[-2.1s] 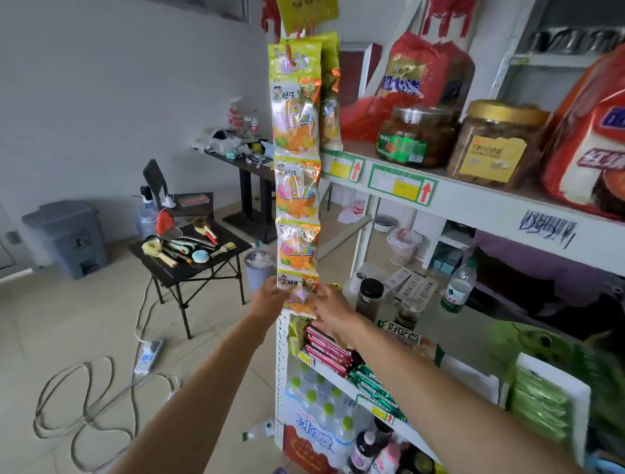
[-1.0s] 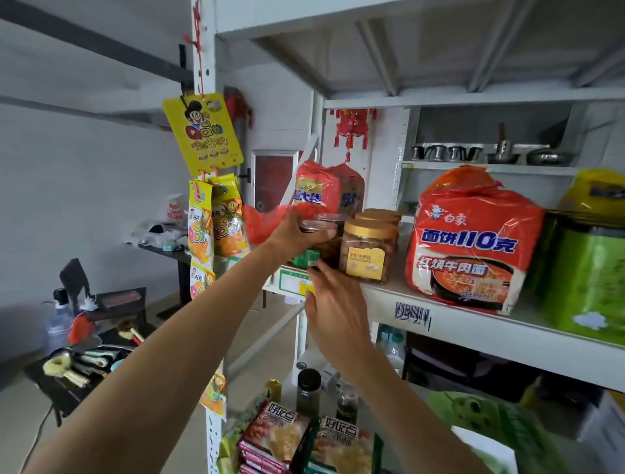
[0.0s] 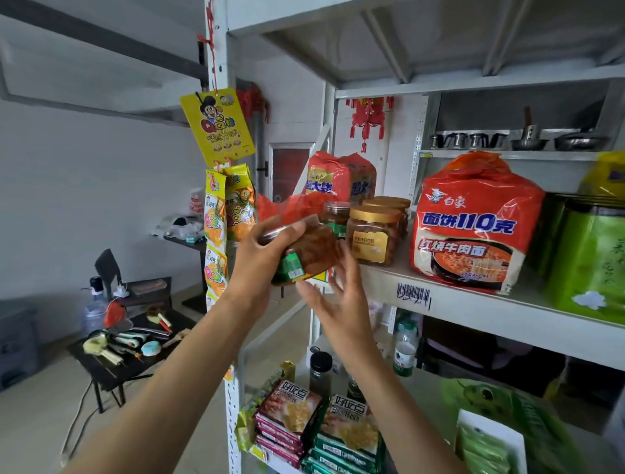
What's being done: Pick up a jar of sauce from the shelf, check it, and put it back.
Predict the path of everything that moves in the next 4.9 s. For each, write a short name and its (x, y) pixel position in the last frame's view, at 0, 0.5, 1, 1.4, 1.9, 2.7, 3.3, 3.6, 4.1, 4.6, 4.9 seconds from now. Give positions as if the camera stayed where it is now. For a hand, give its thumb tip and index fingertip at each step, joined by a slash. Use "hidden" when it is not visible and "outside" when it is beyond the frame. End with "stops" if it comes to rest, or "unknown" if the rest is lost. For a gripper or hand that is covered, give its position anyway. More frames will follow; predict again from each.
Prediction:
sauce jar with green label: (304, 251) (336, 287) (344, 299) (347, 292) (338, 291) (325, 297) (332, 293) (329, 297) (327, 297) (327, 295) (334, 295)
left hand: (305, 229)/(292, 220) (313, 262)/(315, 259) (341, 274)/(341, 260) (351, 261)/(343, 255) (333, 259)/(331, 252) (327, 265)/(325, 257) (312, 265)/(322, 258) (318, 267)/(321, 262) (312, 266)/(317, 257) (304, 269)/(310, 254) (303, 267)/(313, 260)
right hand: (298, 282)/(339, 241) (373, 297)/(335, 276) (387, 303)/(320, 296) (376, 309)/(335, 284) (365, 307)/(326, 283) (352, 315)/(313, 289) (355, 309)/(351, 277) (347, 314)/(348, 280) (343, 319)/(336, 286) (355, 301)/(338, 283) (326, 314)/(341, 283)

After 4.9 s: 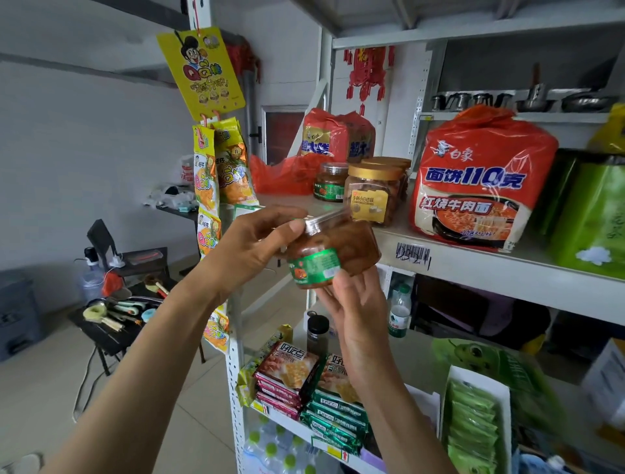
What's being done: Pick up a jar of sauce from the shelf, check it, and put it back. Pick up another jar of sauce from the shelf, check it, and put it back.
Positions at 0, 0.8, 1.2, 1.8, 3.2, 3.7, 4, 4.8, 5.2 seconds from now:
sauce jar with green label: (332, 250) (315, 251) (310, 239) (293, 187) (316, 190) stops
jar with yellow lid and label: (372, 194) (372, 194) (372, 194) (372, 194) (372, 194) (372, 194) (372, 195) (379, 218) (361, 256)
left hand: (300, 224)/(310, 219) (292, 232)/(301, 214) (294, 220)/(310, 200) (294, 176)/(296, 151) (317, 159)/(305, 143) (387, 164)/(364, 170) (386, 165)/(369, 163) (344, 177)/(363, 177) (329, 248)/(329, 214)
right hand: (324, 271)/(339, 242) (283, 298)/(356, 232) (345, 244)/(299, 244) (323, 224)/(316, 223) (342, 222)/(339, 205) (365, 236)/(386, 203) (375, 234)/(389, 206) (393, 245)/(392, 217) (388, 283)/(370, 259)

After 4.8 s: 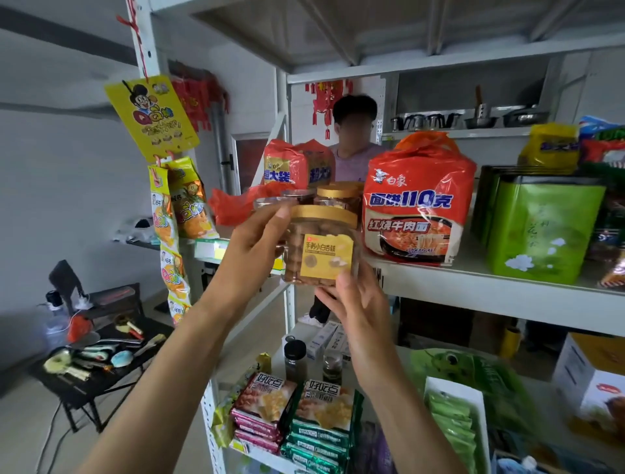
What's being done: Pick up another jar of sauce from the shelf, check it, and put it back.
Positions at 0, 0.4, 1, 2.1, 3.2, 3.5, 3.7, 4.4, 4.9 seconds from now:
jar with yellow lid and label: (322, 246) (310, 283) (297, 320) (289, 323) (283, 328) (273, 325) (272, 321) (309, 294) (291, 241)
left hand: (286, 210)/(306, 208) (276, 280)/(278, 245) (269, 322)/(269, 286) (271, 332)/(287, 317) (253, 318)/(290, 309) (262, 347)/(289, 331) (249, 318)/(276, 304) (280, 315)/(300, 301) (275, 263)/(282, 252)
right hand: (334, 272)/(335, 244) (331, 308)/(323, 284) (333, 335)/(315, 313) (275, 371)/(333, 312) (325, 350)/(329, 317) (310, 359)/(311, 336) (294, 367)/(309, 328) (351, 302)/(318, 301) (326, 259)/(331, 246)

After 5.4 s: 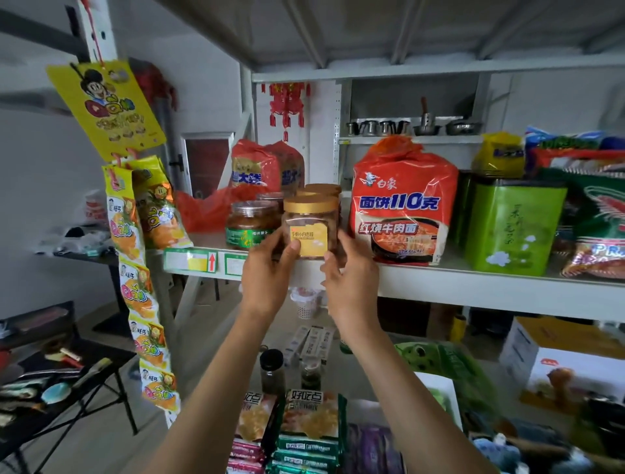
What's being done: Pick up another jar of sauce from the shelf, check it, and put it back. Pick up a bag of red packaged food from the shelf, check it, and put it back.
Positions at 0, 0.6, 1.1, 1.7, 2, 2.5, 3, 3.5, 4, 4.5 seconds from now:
jar with yellow lid and label: (311, 228) (310, 224) (331, 218) (331, 218) (331, 218) (331, 218) (331, 218) (331, 218) hidden hidden
red instant noodle multipack: (402, 207) (402, 207) (402, 207) (401, 206) (404, 213) (413, 237) (398, 244) (403, 283) (334, 277) (354, 246)
left hand: (297, 238)/(302, 238) (292, 246)/(286, 232) (316, 240)/(314, 218) (389, 218)/(360, 202) (394, 226)/(364, 208) (455, 280)/(357, 221) (421, 303)/(328, 250) (433, 383)/(326, 290) (243, 335)/(291, 300) (254, 288)/(299, 264)
right hand: (328, 251)/(335, 228) (331, 264)/(329, 240) (397, 253)/(393, 235) (419, 231)/(440, 219) (466, 233)/(448, 221) (485, 251)/(471, 221) (464, 293)/(452, 256) (506, 276)/(477, 264) (463, 261)/(451, 232) (459, 262)/(450, 237)

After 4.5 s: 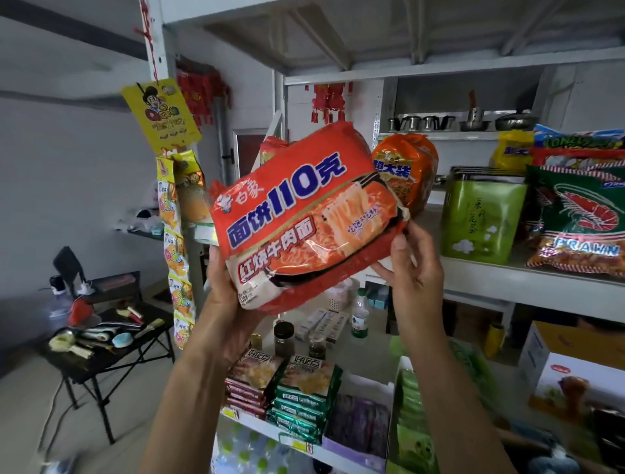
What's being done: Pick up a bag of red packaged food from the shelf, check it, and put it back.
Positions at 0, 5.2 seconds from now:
red instant noodle multipack: (308, 220) (306, 242)
right hand: (395, 239)/(395, 219) (270, 302)/(316, 265)

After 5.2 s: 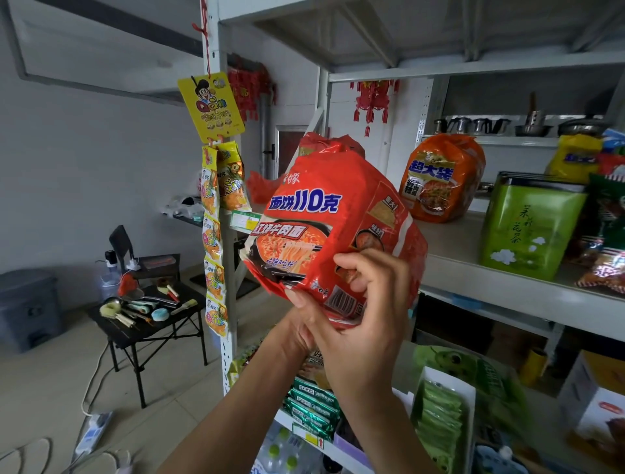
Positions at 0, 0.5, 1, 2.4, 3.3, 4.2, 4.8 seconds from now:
red instant noodle multipack: (332, 233) (331, 222) (356, 198) (403, 192) (420, 200) (414, 198) (414, 198)
right hand: (293, 288)/(341, 256) (355, 271)/(386, 243) (452, 251)/(448, 226) (440, 205)/(438, 196) (445, 227)/(468, 217) (563, 251)/(586, 233) (555, 262)/(575, 241)

